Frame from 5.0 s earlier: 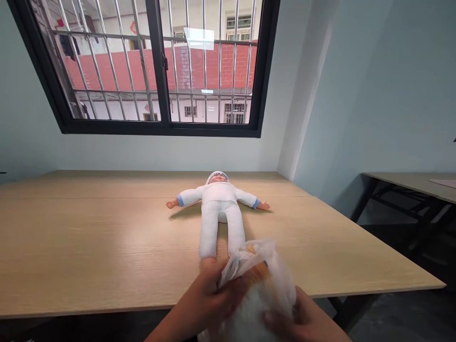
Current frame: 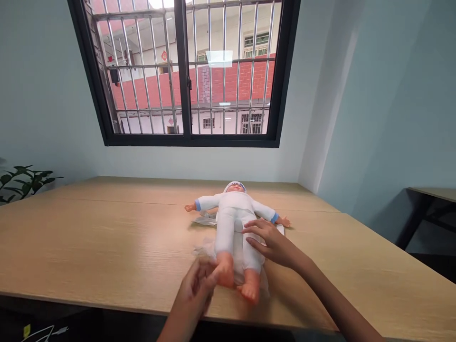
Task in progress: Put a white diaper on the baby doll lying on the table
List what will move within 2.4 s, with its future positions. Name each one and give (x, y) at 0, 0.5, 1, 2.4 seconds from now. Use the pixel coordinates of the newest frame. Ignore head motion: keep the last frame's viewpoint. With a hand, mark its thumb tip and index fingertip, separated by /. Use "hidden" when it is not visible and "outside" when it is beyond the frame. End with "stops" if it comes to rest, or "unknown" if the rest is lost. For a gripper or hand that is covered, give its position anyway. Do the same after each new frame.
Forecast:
white diaper: (239, 245) (241, 254) (240, 249) (241, 254)
left hand: (217, 268)/(217, 273) (249, 218)/(245, 224) unknown
right hand: (249, 240)/(241, 237) (239, 233)/(236, 232) (241, 238)/(236, 230) (274, 258)/(247, 248)

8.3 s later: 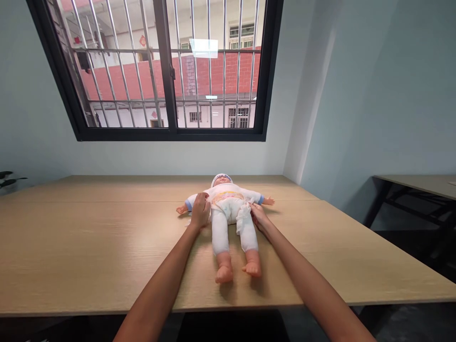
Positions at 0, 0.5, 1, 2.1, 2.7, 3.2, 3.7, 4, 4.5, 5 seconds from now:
left hand: (207, 202)/(209, 199) (238, 196)/(238, 200) (244, 208)/(244, 211) (248, 212)/(246, 208) (247, 212)/(245, 208) (252, 214)/(251, 213) (250, 213)/(248, 211) (250, 213)/(248, 211) (250, 212)/(249, 203) (251, 215)/(248, 201)
right hand: (244, 203)/(244, 204) (243, 202)/(243, 206) (246, 220)/(250, 216) (248, 213)/(250, 215) (253, 202)/(251, 206) (249, 200)/(247, 203) (246, 213)/(247, 205) (248, 207)/(250, 204) (257, 198)/(258, 197) (255, 197)/(257, 194)

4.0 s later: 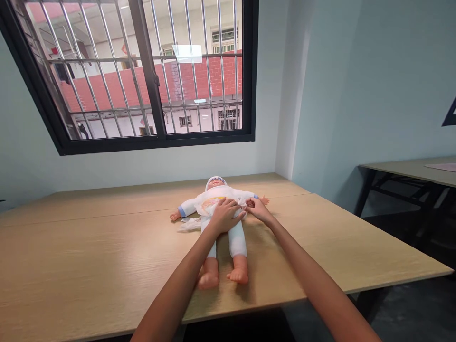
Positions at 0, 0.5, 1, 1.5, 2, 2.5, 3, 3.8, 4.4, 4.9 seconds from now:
left hand: (244, 213)/(243, 212) (244, 213)/(242, 204) (246, 216)/(242, 202) (252, 219)/(241, 216) (250, 218)/(246, 217) (252, 219)/(247, 216) (251, 220)/(250, 214) (241, 206)/(231, 198) (211, 195)/(213, 205) (198, 228)/(196, 224)
right hand: (242, 208)/(244, 205) (250, 198)/(251, 197) (247, 197)/(250, 194) (245, 199)/(248, 195) (240, 198)/(245, 195) (233, 200)/(232, 197) (225, 196)/(227, 191) (238, 203)/(237, 205) stops

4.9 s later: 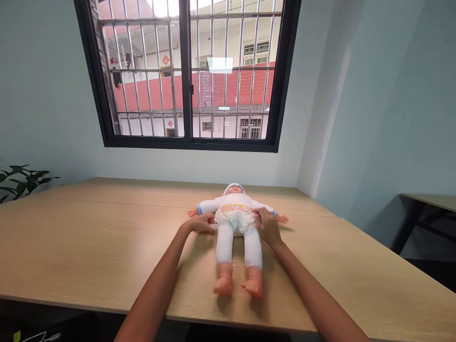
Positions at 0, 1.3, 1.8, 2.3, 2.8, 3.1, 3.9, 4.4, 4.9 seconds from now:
right hand: (257, 215)/(252, 216) (256, 215)/(252, 217) (256, 216)/(252, 217) (257, 215)/(252, 217) (222, 228)/(217, 220) (211, 233)/(213, 230) (213, 226)/(211, 220) (227, 217)/(229, 210) (234, 214)/(235, 201)

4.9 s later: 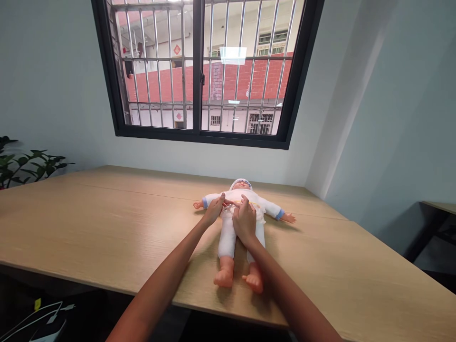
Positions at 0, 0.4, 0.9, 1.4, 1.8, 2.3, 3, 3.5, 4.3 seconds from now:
right hand: (240, 209)/(241, 196) (238, 209)/(242, 195) (234, 208)/(240, 197) (232, 208)/(238, 198) (233, 209)/(238, 200) (229, 210)/(234, 199) (232, 210)/(237, 198) stops

